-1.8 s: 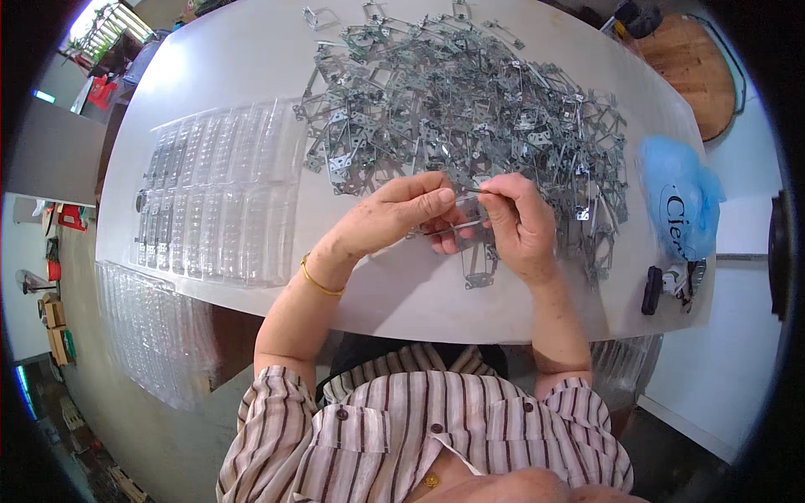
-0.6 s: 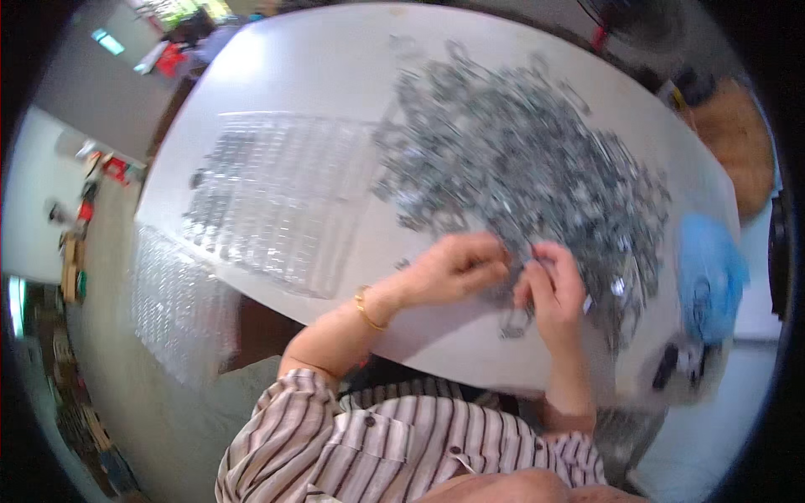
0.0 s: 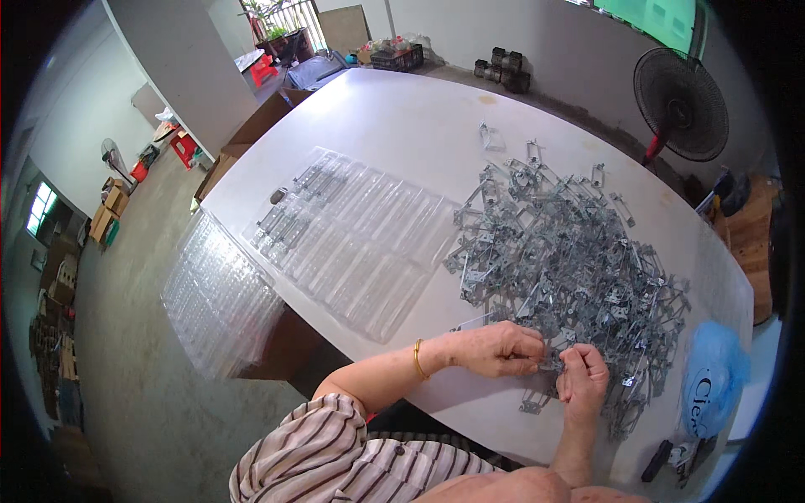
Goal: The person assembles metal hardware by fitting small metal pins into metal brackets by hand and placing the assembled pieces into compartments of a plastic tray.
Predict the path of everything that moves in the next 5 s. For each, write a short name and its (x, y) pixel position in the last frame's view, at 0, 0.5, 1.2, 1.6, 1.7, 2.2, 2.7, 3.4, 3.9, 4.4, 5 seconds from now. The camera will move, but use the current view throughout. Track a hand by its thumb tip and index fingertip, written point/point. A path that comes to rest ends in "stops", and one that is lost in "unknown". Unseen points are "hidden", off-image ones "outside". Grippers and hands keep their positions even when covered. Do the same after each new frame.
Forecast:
hinged metal bracket: (543, 357) (521, 319) (535, 333) (536, 346) (535, 348) (539, 351) (531, 340) (538, 316) (541, 332) (532, 346) (538, 335)
thin metal pin: (558, 352) (558, 334) (558, 339) (555, 343) (554, 343) (577, 355) (552, 348) (534, 340) (541, 348) (549, 357) (561, 345)
left hand: (532, 368)/(527, 364) (527, 308)/(520, 322) (531, 328)/(524, 341) (533, 347)/(519, 355) (529, 350)/(514, 356) (532, 349)/(520, 360) (536, 332)/(530, 346) (522, 322)/(523, 336) (527, 345)/(542, 349) (534, 322)/(534, 344) (535, 321)/(527, 343)
right hand: (572, 350)/(568, 354) (570, 341)/(566, 340) (562, 351)/(556, 349) (564, 347)/(552, 346) (566, 347)/(550, 350) (589, 345)/(584, 348) (562, 350)/(569, 351) (545, 355)/(536, 355) (559, 359)/(555, 357) (553, 366)/(560, 365) (563, 353)/(563, 356)

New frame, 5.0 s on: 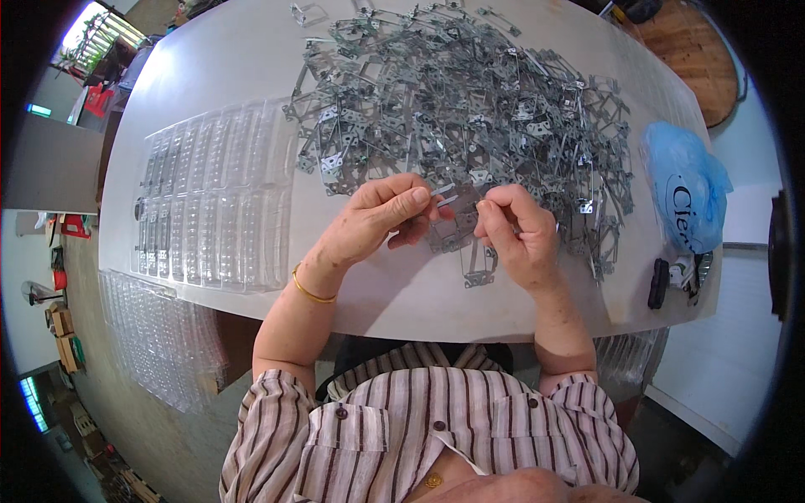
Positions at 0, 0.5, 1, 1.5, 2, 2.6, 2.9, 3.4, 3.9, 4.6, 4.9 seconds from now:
hinged metal bracket: (438, 200) (439, 206) (447, 215) (453, 235) (422, 200) (443, 209) (450, 221) (450, 225) (436, 198) (448, 203) (451, 210)
thin metal pin: (478, 197) (474, 204) (473, 198) (495, 200) (473, 192) (468, 202) (477, 210) (508, 195) (471, 196) (463, 196) (470, 202)
left hand: (424, 185)/(430, 214) (431, 199)/(439, 214) (443, 223)/(437, 230) (450, 251)/(441, 256) (411, 182)/(418, 211) (431, 206)/(434, 225) (434, 221)/(437, 239) (438, 229)/(429, 255) (424, 193)/(435, 218) (436, 204)/(443, 223) (439, 222)/(431, 235)
right hand: (486, 207)/(487, 211) (485, 207)/(486, 213) (481, 208)/(479, 201) (506, 190)/(493, 197) (481, 207)/(476, 204) (477, 208)/(473, 206) (488, 209)/(468, 207) (508, 194)/(505, 193) (479, 208)/(489, 204) (469, 210)/(480, 207) (484, 206)/(474, 227)

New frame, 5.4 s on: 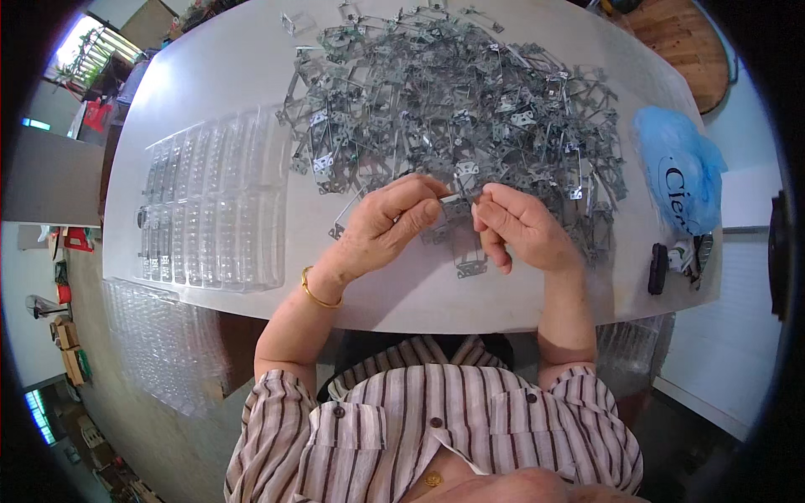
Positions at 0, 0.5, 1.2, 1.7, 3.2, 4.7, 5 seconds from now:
hinged metal bracket: (449, 199) (442, 200) (444, 240) (408, 234) (165, 254) (180, 239) (180, 239)
thin metal pin: (478, 195) (494, 179) (463, 231) (435, 234) (389, 266) (371, 302) (380, 300)
hinged metal bracket: (348, 215) (348, 215) (348, 215) (348, 215) (348, 215) (348, 215) (367, 202)
left hand: (441, 211)/(441, 214) (430, 219)/(429, 216) (431, 259)/(428, 249) (384, 249)/(376, 230) (163, 255)/(168, 245) (326, 224)/(318, 208) (360, 202)/(353, 201)
right hand: (484, 205)/(487, 229) (504, 186)/(482, 199) (473, 234)/(470, 237) (437, 244)/(442, 241) (389, 272)/(391, 267) (379, 309)/(376, 300) (389, 307)/(386, 297)

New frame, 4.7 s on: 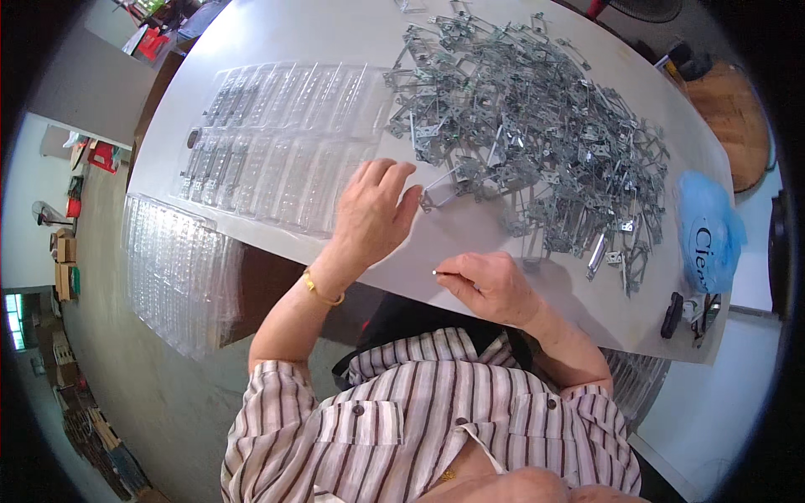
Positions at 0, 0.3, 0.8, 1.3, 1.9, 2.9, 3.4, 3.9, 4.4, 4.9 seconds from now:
thin metal pin: (441, 273) (452, 273) (456, 263) (457, 255) (491, 203) (535, 161) (508, 178) (507, 183) (508, 184) (535, 182)
hinged metal bracket: (440, 191) (453, 181) (439, 175) (440, 188) (439, 189) (483, 177) (495, 172) (489, 181) (491, 186) (504, 217)
left hand: (416, 188)/(414, 170) (446, 179)/(437, 177) (436, 171)/(434, 178) (445, 174)/(440, 184) (443, 162)/(444, 171) (478, 152)/(473, 178) (487, 166)/(477, 178) (487, 179)/(471, 182) (490, 200)/(472, 195) (495, 224)/(478, 219)
right hand: (448, 282)/(448, 272) (458, 281)/(459, 270) (460, 275)/(463, 265) (459, 267)/(461, 257) (489, 219)/(493, 211) (530, 173)/(526, 169) (516, 190)/(515, 189) (515, 195)/(518, 191) (516, 192)/(509, 189) (546, 178)/(541, 182)

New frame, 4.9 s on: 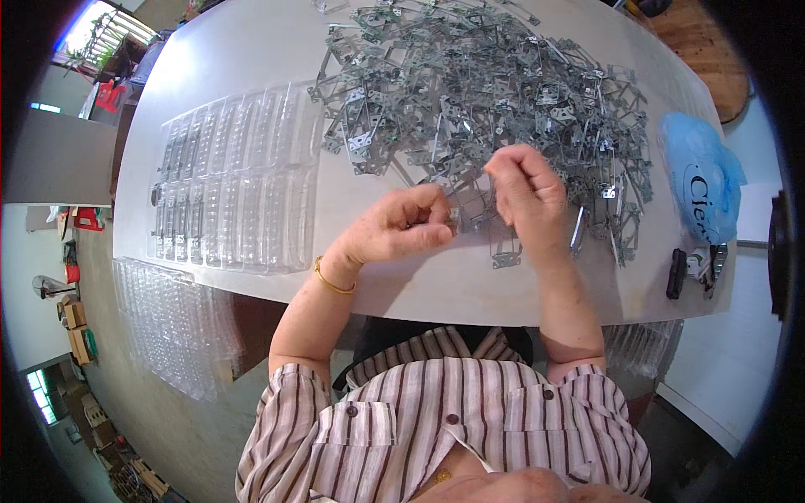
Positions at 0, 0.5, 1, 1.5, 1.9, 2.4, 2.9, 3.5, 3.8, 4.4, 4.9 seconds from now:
thin metal pin: (485, 172) (455, 178) (458, 178) (452, 188) (465, 189) (482, 177) (449, 186) (456, 188) (461, 184) stops
hinged metal bracket: (458, 218) (410, 184) (424, 180) (434, 188) (449, 208) (421, 194) (422, 187) (440, 188) (403, 178) (410, 167) (434, 192)
left hand: (449, 228)/(430, 225) (408, 163)/(404, 181) (419, 176)/(410, 189) (432, 200)/(418, 205) (441, 222)/(421, 217) (426, 185)/(416, 199) (422, 180)/(418, 194) (437, 199)/(417, 201) (405, 175)/(407, 147) (399, 185)/(406, 131) (409, 184)/(430, 172)
right hand: (497, 165)/(493, 170) (467, 187)/(463, 192) (470, 180)/(463, 182) (474, 177)/(450, 183) (470, 188)/(465, 196) (498, 171)/(499, 169) (462, 194)/(474, 190) (462, 193)/(460, 199) (466, 191)/(462, 197) (451, 199)/(445, 198) (472, 190)/(478, 181)

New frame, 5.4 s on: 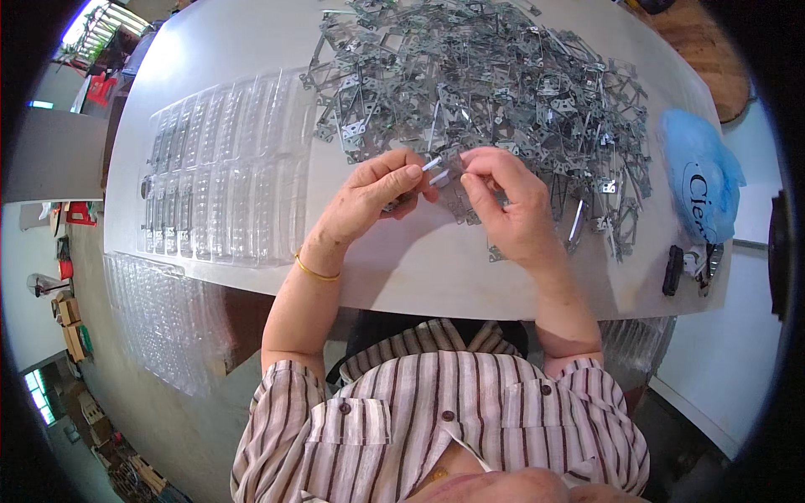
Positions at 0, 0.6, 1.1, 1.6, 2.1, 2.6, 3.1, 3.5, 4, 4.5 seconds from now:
thin metal pin: (462, 163) (466, 165) (460, 174) (465, 176) (491, 152) (461, 168) (463, 166) (458, 173) (488, 187) (463, 165)
hinged metal bracket: (425, 176) (430, 171) (438, 178) (445, 191) (416, 177) (423, 176) (426, 174) (437, 185) (443, 215) (425, 177)
left hand: (420, 166)/(426, 185) (417, 164)/(423, 184) (432, 184)/(433, 196) (438, 204)/(433, 209) (407, 163)/(413, 189) (409, 164)/(415, 188) (412, 167)/(418, 191) (427, 187)/(429, 208) (434, 211)/(428, 233) (414, 163)/(416, 195)
right hand: (472, 179)/(477, 174) (474, 175)/(480, 173) (471, 180)/(480, 177) (473, 176)/(469, 182) (499, 154)/(491, 164) (470, 182)/(468, 181) (472, 183)/(470, 182) (473, 175)/(460, 176) (490, 164)/(488, 172) (473, 179)/(482, 171)

